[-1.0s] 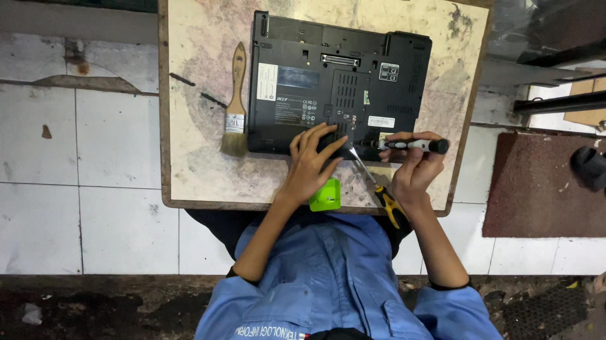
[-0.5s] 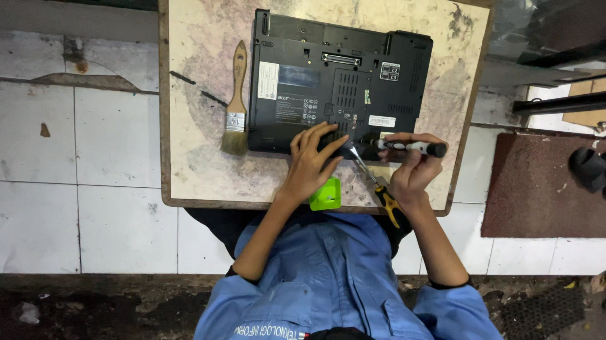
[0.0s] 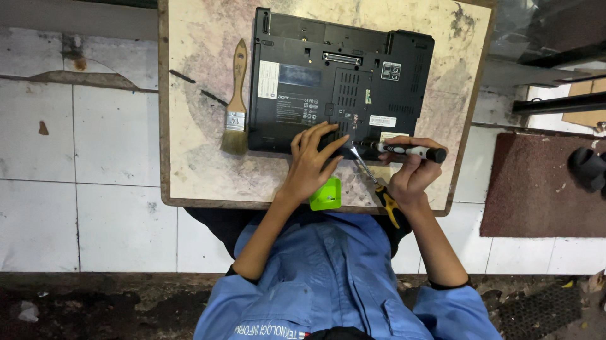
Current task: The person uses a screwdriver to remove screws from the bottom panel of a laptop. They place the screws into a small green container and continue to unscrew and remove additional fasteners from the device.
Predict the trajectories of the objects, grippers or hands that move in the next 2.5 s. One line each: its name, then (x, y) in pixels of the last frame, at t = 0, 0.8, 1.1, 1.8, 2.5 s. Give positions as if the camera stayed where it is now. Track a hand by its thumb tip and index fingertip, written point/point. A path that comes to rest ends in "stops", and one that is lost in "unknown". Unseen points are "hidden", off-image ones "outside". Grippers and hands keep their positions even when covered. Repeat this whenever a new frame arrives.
gray and black precision screwdriver: (405, 149) (388, 130) (389, 129) (393, 146) (385, 157)
left hand: (342, 164)/(348, 144) (379, 152)/(382, 130) (373, 143)/(382, 132) (357, 137)/(362, 122) (337, 137)/(343, 126)
right hand: (418, 159)/(414, 146) (386, 142)/(393, 118) (389, 139)/(391, 119) (404, 167)/(402, 153) (398, 173)/(395, 163)

